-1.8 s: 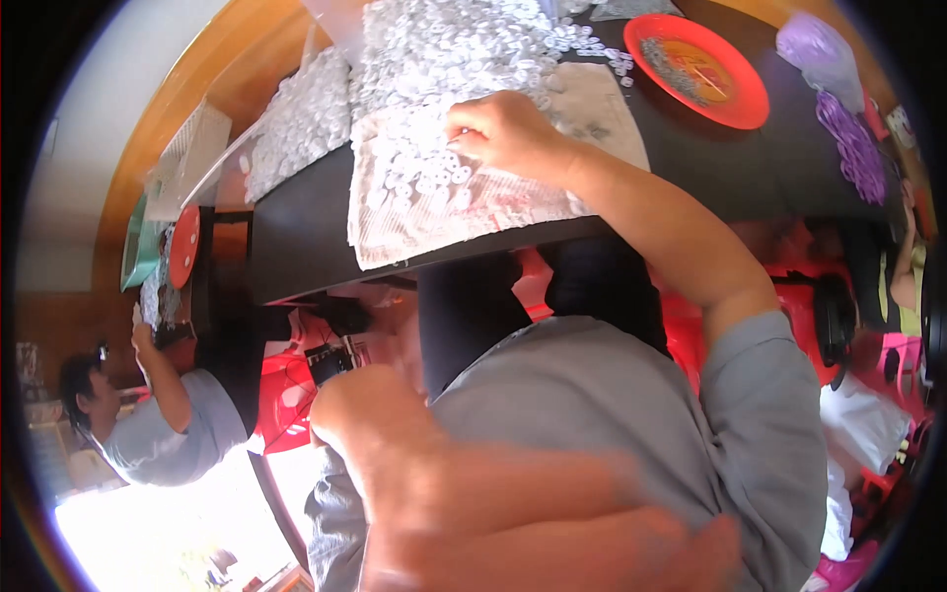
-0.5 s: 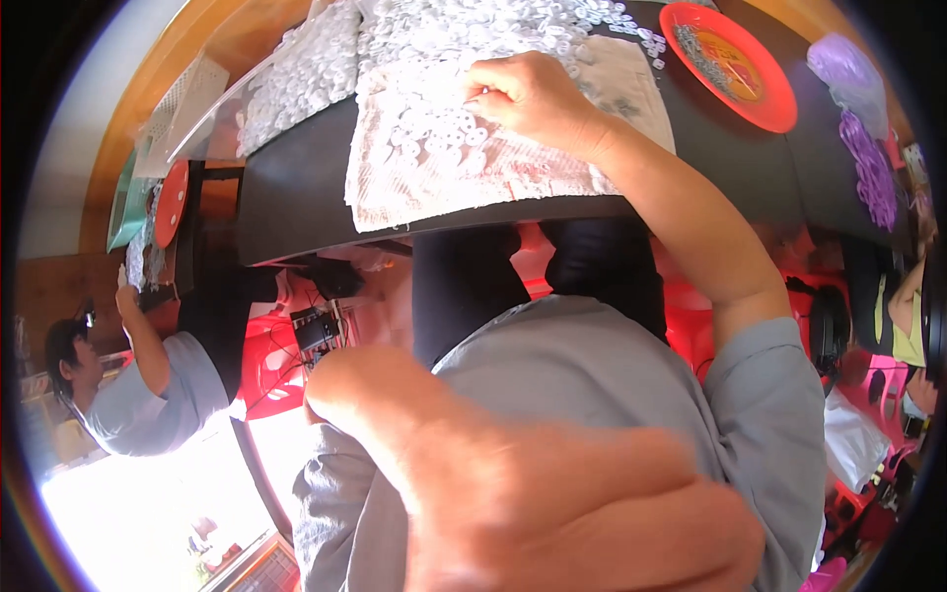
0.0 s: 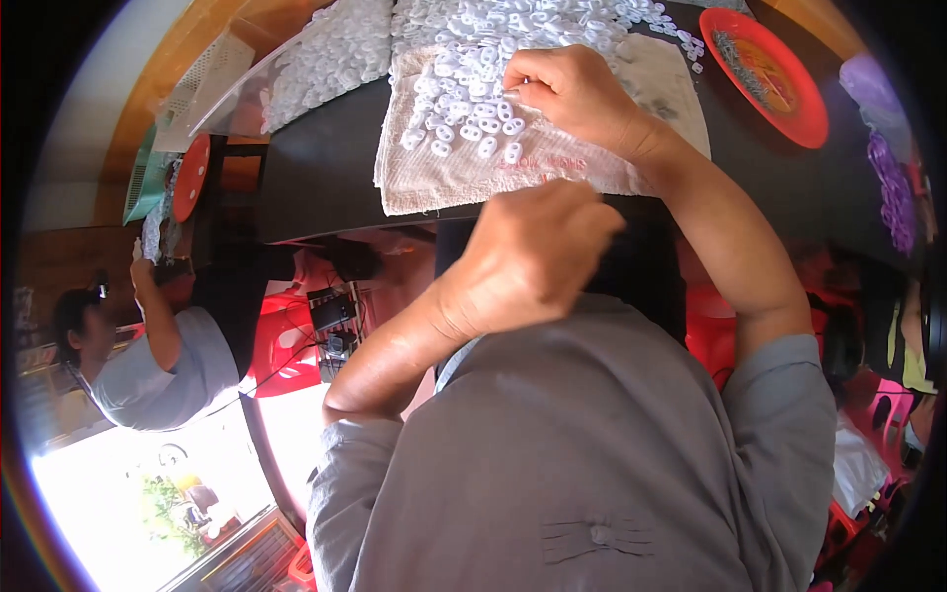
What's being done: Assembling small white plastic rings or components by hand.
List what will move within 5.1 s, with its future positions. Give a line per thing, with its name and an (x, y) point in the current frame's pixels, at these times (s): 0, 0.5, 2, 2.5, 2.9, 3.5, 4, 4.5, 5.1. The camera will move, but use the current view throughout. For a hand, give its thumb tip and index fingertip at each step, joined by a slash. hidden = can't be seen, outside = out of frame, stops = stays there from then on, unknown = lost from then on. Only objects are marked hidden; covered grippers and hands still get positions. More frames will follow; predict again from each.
small white plastic oval piece: hidden hidden (531, 51) (534, 58) (518, 54) (517, 54) (513, 62) stops
left hand: (588, 248)/(611, 224) (424, 173)/(421, 158) (535, 59)/(519, 49) (535, 66)/(529, 71) (517, 60)/(518, 65) (509, 59)/(512, 62) (506, 65)/(508, 69) (510, 64)/(509, 67) (508, 72)/(511, 75)
right hand: (518, 87)/(515, 82) (526, 86)/(520, 81) (538, 49)/(531, 50) (535, 40)/(530, 40) (532, 47)/(526, 46) (530, 55)/(524, 53) (527, 65)/(523, 63) (536, 62)/(527, 60) (527, 70)/(525, 69)

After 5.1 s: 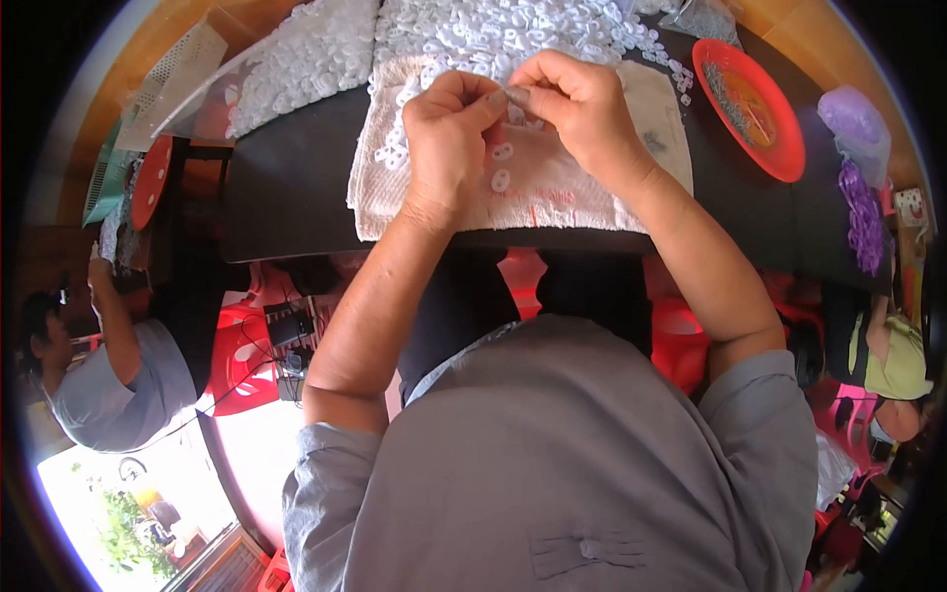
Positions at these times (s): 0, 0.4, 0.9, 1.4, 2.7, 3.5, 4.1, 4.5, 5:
small white plastic oval piece: (505, 90) (519, 73) hidden hidden hidden (532, 52) (524, 70) (513, 82) (512, 83)
left hand: (498, 94)/(501, 97) (475, 76)/(476, 80) (466, 71)/(466, 78) (471, 72)/(468, 76) (477, 68)/(474, 73) (478, 79)/(476, 82) (494, 84)/(497, 90) stops
right hand: (518, 93)/(516, 93) (532, 73)/(527, 71) (521, 139)/(517, 137) (519, 153)/(513, 145) (547, 153)/(532, 150) (534, 49)/(528, 51) (529, 63)/(519, 69) (519, 77)/(512, 81) (521, 73)/(515, 78)

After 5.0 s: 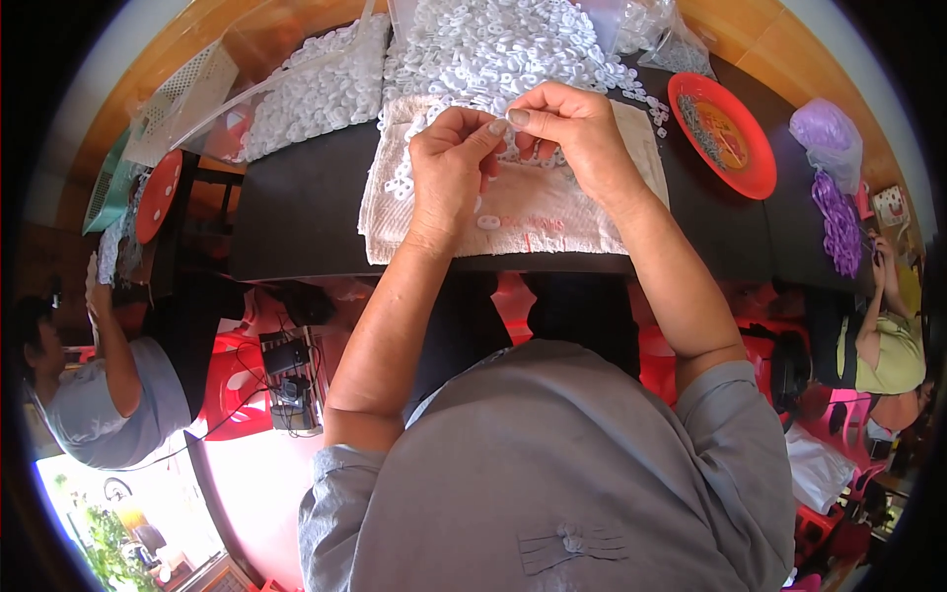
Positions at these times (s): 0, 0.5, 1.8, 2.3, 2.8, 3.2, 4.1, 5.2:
small white plastic oval piece: (507, 123) (502, 123) (494, 125) (507, 140) hidden hidden hidden (531, 137)
left hand: (499, 123)/(498, 129) (495, 122)/(494, 133) (486, 122)/(487, 131) (468, 106)/(471, 122) (478, 113)/(477, 124) (482, 118)/(481, 127) (484, 112)/(482, 123) (542, 158)/(522, 133)
right hand: (516, 114)/(510, 118) (507, 115)/(508, 125) (499, 121)/(502, 132) (519, 133)/(525, 136) (536, 192)/(540, 187) (533, 195)/(532, 187) (537, 192)/(536, 188) (538, 123)/(538, 143)

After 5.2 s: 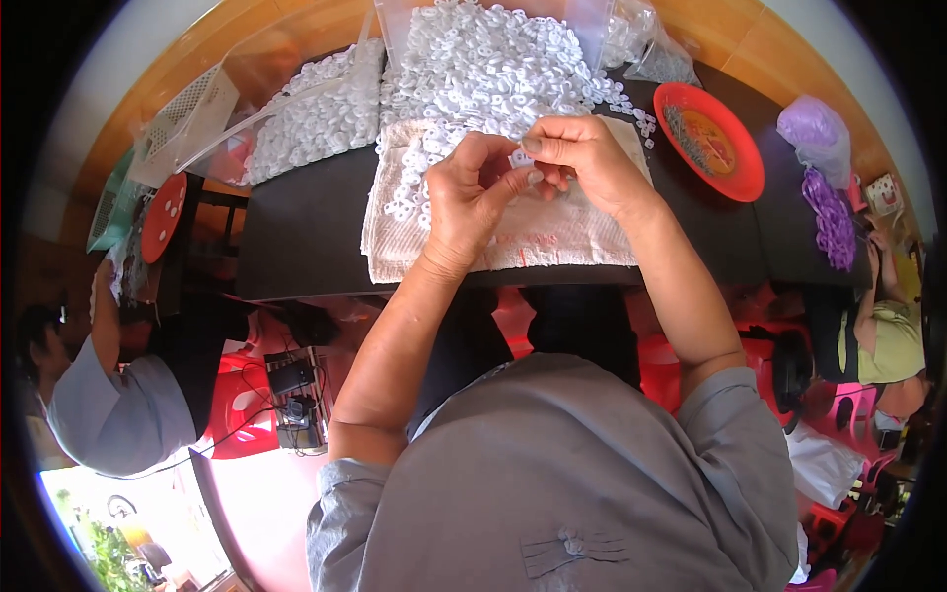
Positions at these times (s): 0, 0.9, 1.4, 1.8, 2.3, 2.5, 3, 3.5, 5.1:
small white plastic oval piece: (521, 157) (514, 163) (508, 168) (524, 166) (403, 81) (352, 53) hidden hidden hidden
left hand: (532, 177)/(513, 153) (530, 176)/(509, 158) (527, 179)/(503, 167) (529, 180)/(516, 169) (365, 31)/(354, 39) (354, 58)/(339, 47) (458, 166)/(445, 149) (463, 178)/(451, 161) (463, 179)/(452, 162)
right hand: (526, 143)/(528, 163) (521, 143)/(518, 163) (516, 151)/(517, 169) (524, 138)/(530, 150) (522, 141)/(530, 144) (528, 138)/(537, 141) (518, 149)/(529, 150) (506, 172)/(519, 171) (507, 178)/(524, 177)

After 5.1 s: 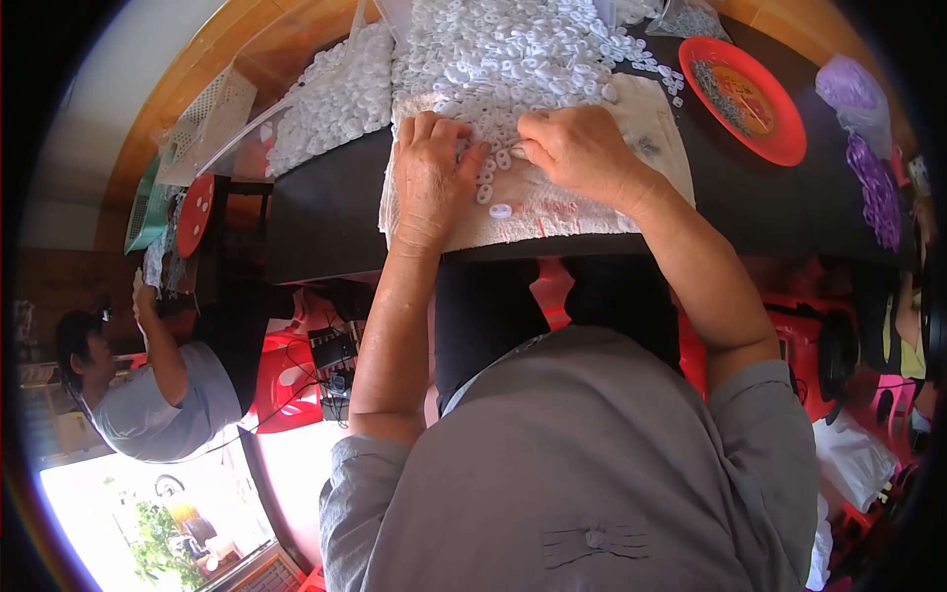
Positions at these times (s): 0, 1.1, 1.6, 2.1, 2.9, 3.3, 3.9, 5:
right hand: (524, 145)/(542, 143) (526, 146)/(542, 142) (526, 145)/(541, 143) (524, 148)/(537, 143) (526, 142)/(544, 142) (523, 141)/(542, 139) (524, 144)/(540, 142) (533, 248)/(541, 237)

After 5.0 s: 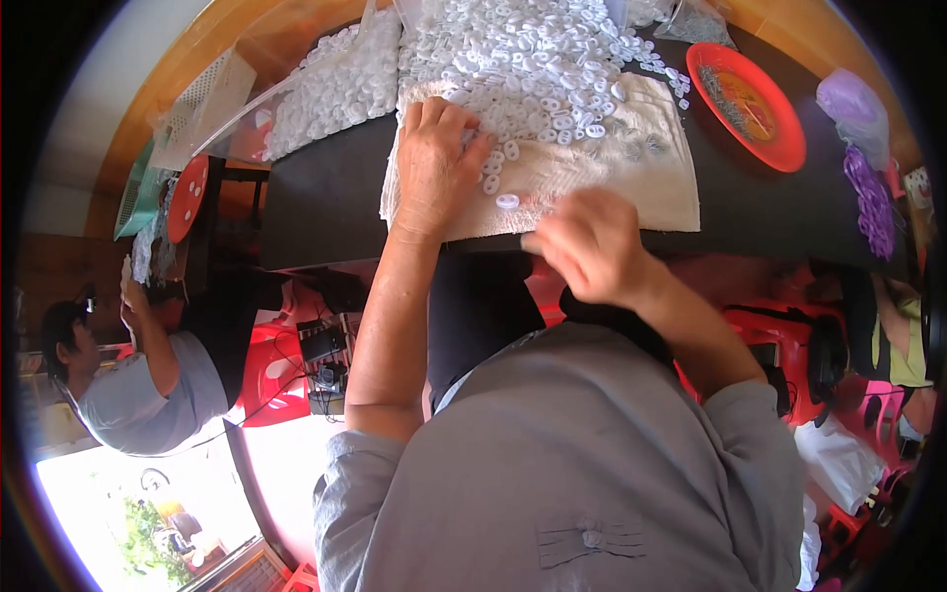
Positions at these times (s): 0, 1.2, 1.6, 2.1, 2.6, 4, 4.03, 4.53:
left hand: (488, 141)/(475, 128) (499, 150)/(496, 142) (492, 140)/(491, 129) (496, 139)/(494, 122) (502, 147)/(493, 125) (572, 141)/(574, 130) stops
right hand: (540, 241)/(549, 230) (587, 259)/(593, 249) (583, 295)/(591, 295) (608, 166)/(615, 167) (548, 101)/(546, 97) (556, 81)/(555, 84) stops

